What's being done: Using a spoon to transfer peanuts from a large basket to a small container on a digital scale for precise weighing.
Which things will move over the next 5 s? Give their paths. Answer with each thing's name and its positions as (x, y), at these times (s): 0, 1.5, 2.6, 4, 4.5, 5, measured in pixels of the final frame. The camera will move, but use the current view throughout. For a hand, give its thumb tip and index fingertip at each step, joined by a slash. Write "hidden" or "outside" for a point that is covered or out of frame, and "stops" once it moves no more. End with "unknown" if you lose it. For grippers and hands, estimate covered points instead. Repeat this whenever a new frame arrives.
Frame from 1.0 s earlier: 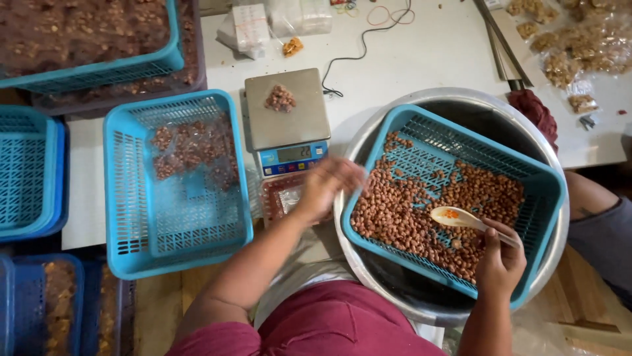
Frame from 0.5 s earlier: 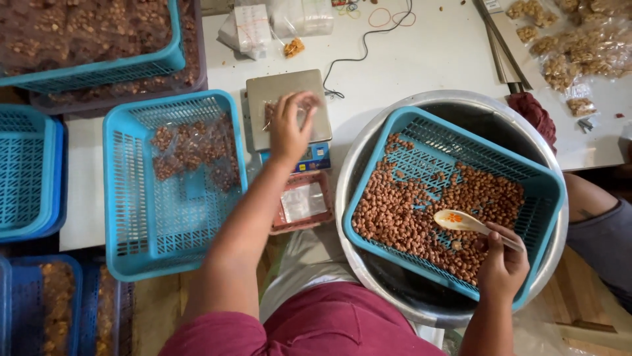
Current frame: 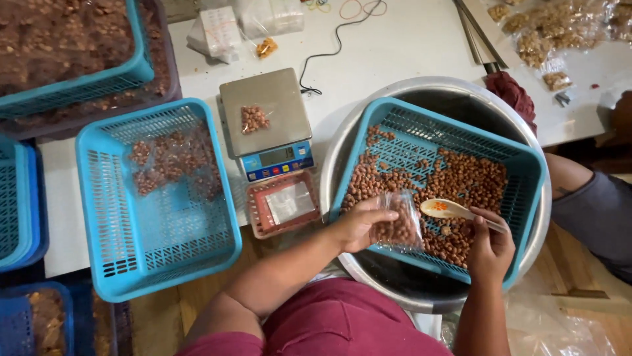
cream plastic spoon: (454, 211) (449, 209) (510, 236) (497, 245) (455, 217) (439, 201)
small clear bag of peanuts: (397, 222) (211, 131) hidden hidden hidden hidden
left hand: (394, 213)/(405, 198) (192, 124)/(174, 113) (349, 192)/(346, 160) (355, 186)/(349, 166) (290, 214)/(288, 196) (304, 172)/(319, 166)
right hand: (480, 216)/(475, 212) (475, 215)/(472, 209) (541, 246)/(537, 244) (522, 256)/(520, 254) (452, 216)/(450, 214) (462, 196)/(455, 195)

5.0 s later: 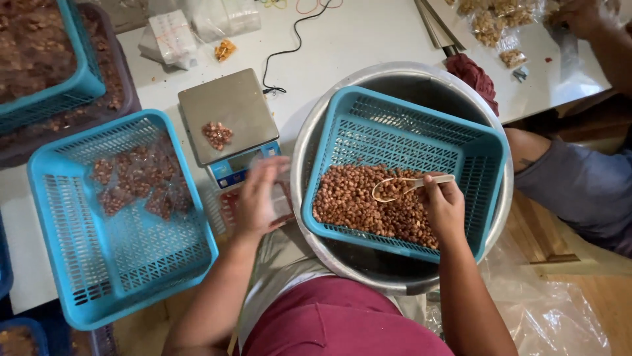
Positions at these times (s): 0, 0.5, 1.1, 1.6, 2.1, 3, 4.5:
cream plastic spoon: (407, 185) (415, 159) (408, 156) (418, 181) (403, 186) (415, 177) (425, 197)
small clear bag of peanuts: (216, 134) (216, 134) (216, 134) (232, 138) (251, 143) (332, 198) (207, 129)
small clear bag of peanuts: (267, 170) (359, 185) (365, 184) (222, 100) (215, 106) (215, 106) (354, 212)
left hand: (267, 170)/(283, 163) (365, 198)/(364, 189) (372, 197)/(369, 171) (233, 95)/(235, 95) (234, 136)/(237, 131) (334, 195)/(343, 186) (354, 184)/(369, 193)
right hand: (428, 178)/(421, 178) (438, 152)/(429, 152) (437, 145)/(426, 147) (442, 178)/(436, 178) (424, 183)/(417, 181) (441, 178)/(436, 176) (450, 196)/(445, 194)

